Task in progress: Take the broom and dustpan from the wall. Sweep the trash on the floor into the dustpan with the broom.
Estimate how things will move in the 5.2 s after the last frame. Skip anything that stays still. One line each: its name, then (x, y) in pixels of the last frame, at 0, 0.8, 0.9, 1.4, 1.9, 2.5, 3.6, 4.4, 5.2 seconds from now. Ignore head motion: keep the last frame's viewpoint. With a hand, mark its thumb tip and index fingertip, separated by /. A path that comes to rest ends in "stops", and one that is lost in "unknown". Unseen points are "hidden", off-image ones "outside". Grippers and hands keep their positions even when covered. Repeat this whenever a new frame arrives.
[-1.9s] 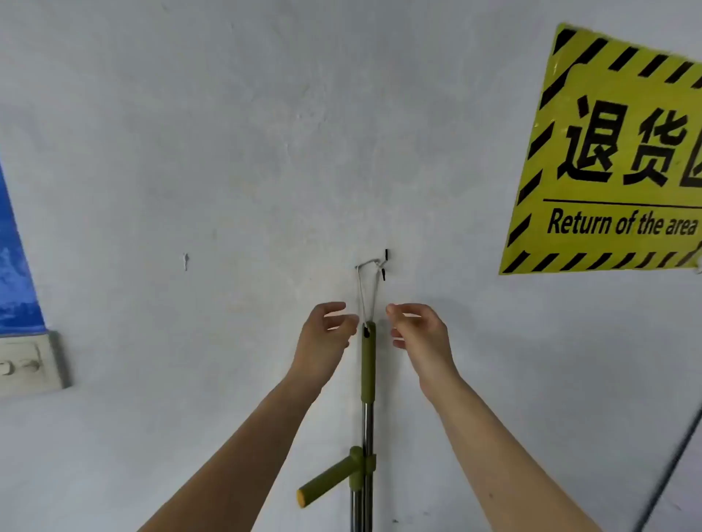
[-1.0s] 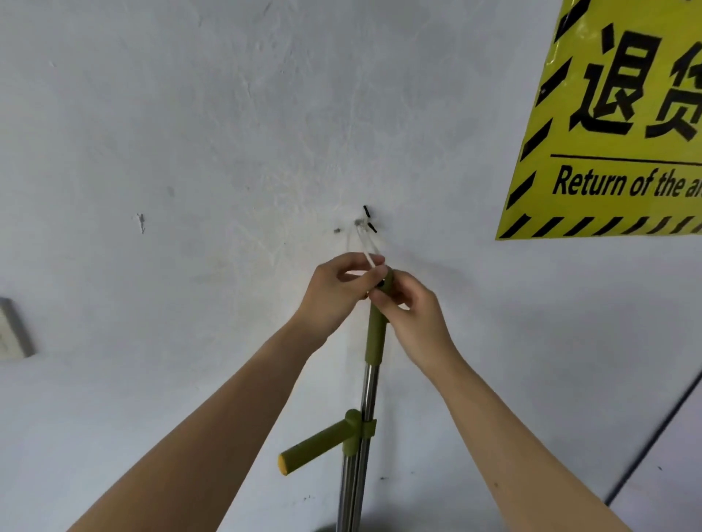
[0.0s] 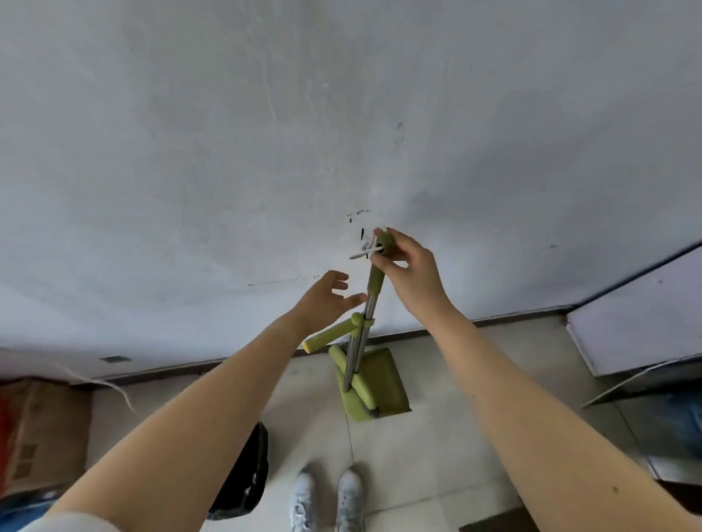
green broom with metal pole: (365, 324) (384, 327) (386, 327) (403, 334) (431, 356) (472, 489) outside hidden hidden
green long-handled dustpan: (375, 384) (381, 379) (382, 379) (377, 381) (386, 407) (376, 496) outside outside hidden
left hand: (367, 293)/(348, 278) (365, 341)/(353, 345) (367, 340)/(355, 345) (342, 353)/(333, 344) (369, 373)/(363, 363) (408, 461)/(403, 450) outside unknown
right hand: (372, 256)/(372, 235) (381, 287)/(393, 300) (382, 292)/(394, 301) (426, 294)/(426, 298) (443, 328)/(451, 347) (514, 468)/(504, 491) unknown

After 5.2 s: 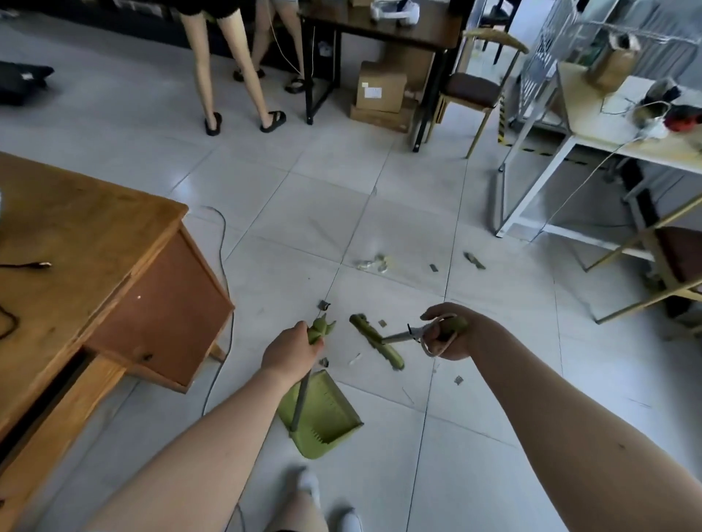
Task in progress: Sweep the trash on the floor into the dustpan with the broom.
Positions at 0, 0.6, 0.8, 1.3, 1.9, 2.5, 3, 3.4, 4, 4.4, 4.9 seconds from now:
green broom with metal pole: (399, 337) (402, 206) (410, 187) (402, 206) (379, 278) (432, 230) (504, 206) (493, 216) (427, 265) (461, 271) (597, 331)
green long-handled dustpan: (316, 410) (355, 248) (368, 218) (368, 202) (331, 257) (378, 240) (460, 206) (453, 212) (400, 253) (391, 282) (470, 294)
left hand: (320, 336)/(309, 340) (353, 210)/(343, 219) (367, 190)/(356, 203) (355, 182)/(345, 193) (323, 225)/(310, 236) (388, 194)/(374, 204) (467, 184)/(454, 188) (457, 193)/(446, 197) (410, 216)/(397, 223) (413, 237)/(396, 242) (473, 258)/(456, 261)
right hand: (423, 327)/(430, 325) (418, 220)/(415, 214) (417, 202)/(416, 198) (417, 222)/(411, 222) (395, 302)/(391, 305) (441, 239)/(434, 244) (502, 218)/(497, 222) (491, 235)/(490, 234) (441, 286)/(434, 286) (470, 289)/(461, 294) (583, 342)/(580, 344)

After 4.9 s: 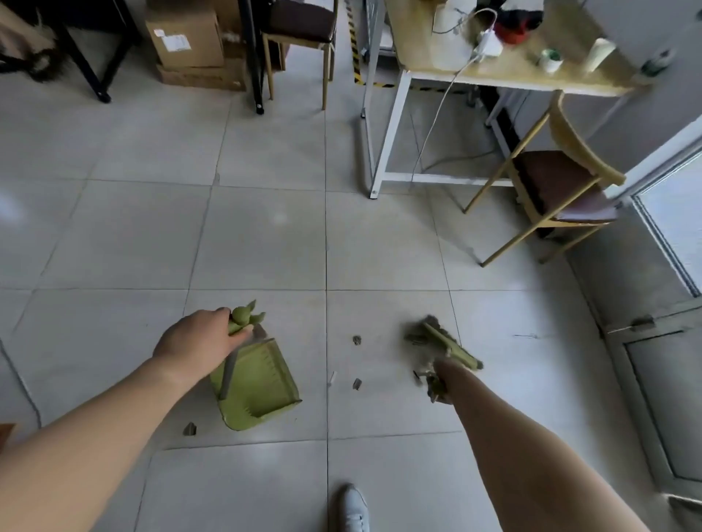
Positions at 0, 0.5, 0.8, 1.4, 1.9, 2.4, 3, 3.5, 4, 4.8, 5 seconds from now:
green broom with metal pole: (448, 351) (390, 351) (306, 370) (447, 351) (520, 319) (427, 363) (299, 440) (272, 489) (118, 409) (86, 350) (124, 339)
green long-handled dustpan: (253, 383) (289, 380) (227, 430) (242, 426) (405, 315) (381, 389) outside outside outside outside outside
left hand: (249, 320)/(225, 332) (272, 332)/(243, 347) (201, 371)/(171, 394) (228, 328)/(202, 353) (357, 284)/(332, 310) (300, 337)/(273, 359) (17, 530)/outside outside outside outside outside
right hand: (436, 368)/(430, 378) (352, 361)/(342, 368) (279, 385)/(265, 399) (452, 364)/(429, 377) (499, 341)/(497, 348) (405, 402)/(403, 408) (285, 457)/(277, 478) (261, 474)/(255, 489) (117, 396)/(93, 402) (85, 341)/(70, 358) (136, 352)/(104, 377)

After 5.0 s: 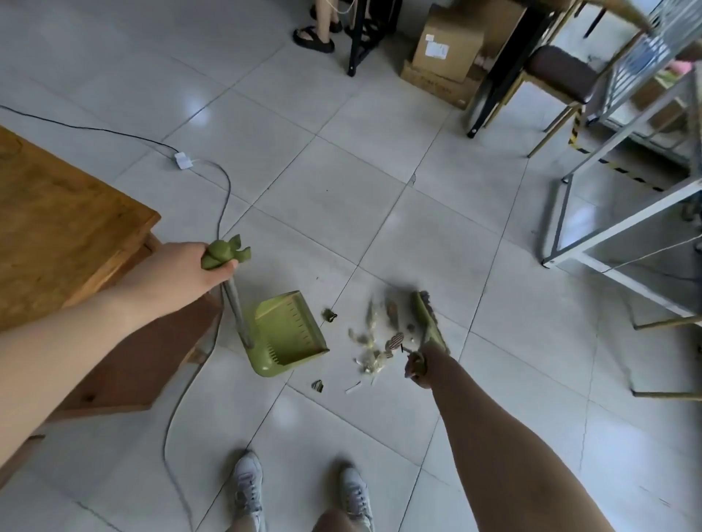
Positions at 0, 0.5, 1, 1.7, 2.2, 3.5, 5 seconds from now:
green broom with metal pole: (429, 332) (386, 353) (353, 461) (297, 422) (307, 386) (469, 427) outside
green long-handled dustpan: (280, 332) (284, 395) (249, 530) outside (243, 487) outside outside
left hand: (236, 260)/(207, 278) (234, 345)/(206, 371) (176, 468)/(139, 507) outside (198, 442)/(174, 474) outside outside
right hand: (425, 344)/(409, 356) (381, 392)/(376, 406) (380, 528)/outside (320, 467)/(317, 469) (351, 411)/(353, 406) (499, 478)/(505, 488) outside

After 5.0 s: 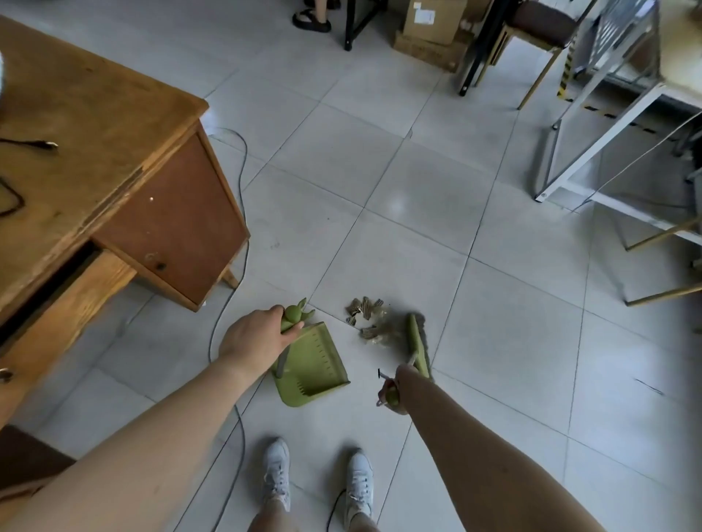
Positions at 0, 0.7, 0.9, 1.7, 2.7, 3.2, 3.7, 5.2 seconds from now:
green broom with metal pole: (416, 353) (365, 304) (382, 311) (401, 312) (415, 340) (419, 348) (409, 354) (403, 398)
green long-handled dustpan: (308, 363) (261, 327) (262, 325) (324, 372) (369, 387) (349, 422) (345, 430) (348, 460)
left hand: (301, 319)/(278, 325) (270, 286)/(249, 290) (276, 285)/(255, 291) (323, 321)/(301, 331) (358, 358)/(338, 372) (341, 389)/(322, 403) (333, 385)/(313, 402) (343, 406)/(326, 420)
right hand: (396, 371)/(385, 380) (361, 318)/(348, 320) (392, 338)/(375, 340) (416, 339)/(399, 348) (443, 383)/(442, 392) (441, 385)/(431, 393) (423, 384)/(422, 390) (444, 444)/(438, 452)

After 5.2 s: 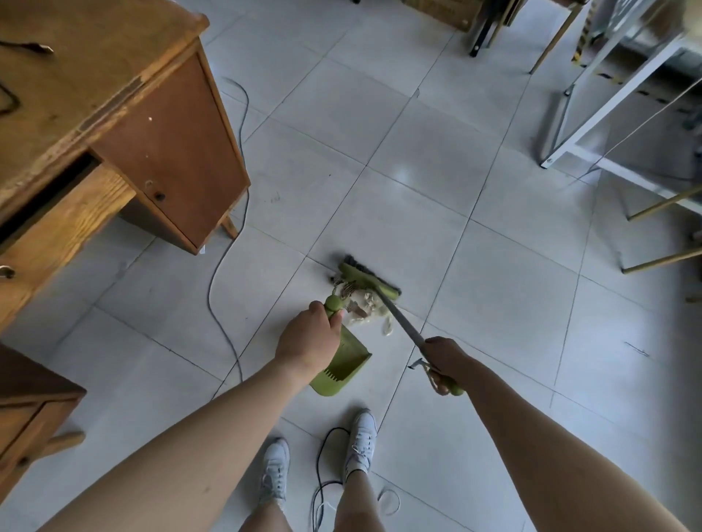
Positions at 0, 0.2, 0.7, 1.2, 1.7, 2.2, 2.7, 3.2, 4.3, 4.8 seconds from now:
green broom with metal pole: (396, 315) (401, 311) (370, 332) (349, 300) (357, 279) (366, 303) (397, 308) (405, 312) (416, 321) (388, 305)
green long-handled dustpan: (341, 355) (322, 366) (292, 358) (286, 349) (279, 333) (290, 355) (328, 394) (352, 367) (353, 344) (352, 331)
left hand: (338, 306)/(321, 321) (318, 321)/(304, 332) (291, 337)/(272, 350) (276, 321)/(260, 332) (268, 309)/(254, 324) (274, 320)/(261, 337) (312, 354)/(298, 371) (334, 331)/(319, 346) (339, 316)/(325, 331) (343, 299)/(328, 314)
right hand: (434, 356)/(427, 362) (427, 360)/(418, 369) (357, 346)/(348, 350) (357, 323)/(345, 316) (386, 311)/(378, 320) (405, 334)/(396, 339) (432, 339)/(421, 343) (441, 350)/(429, 353) (412, 350)/(402, 350) (394, 341)/(382, 331)

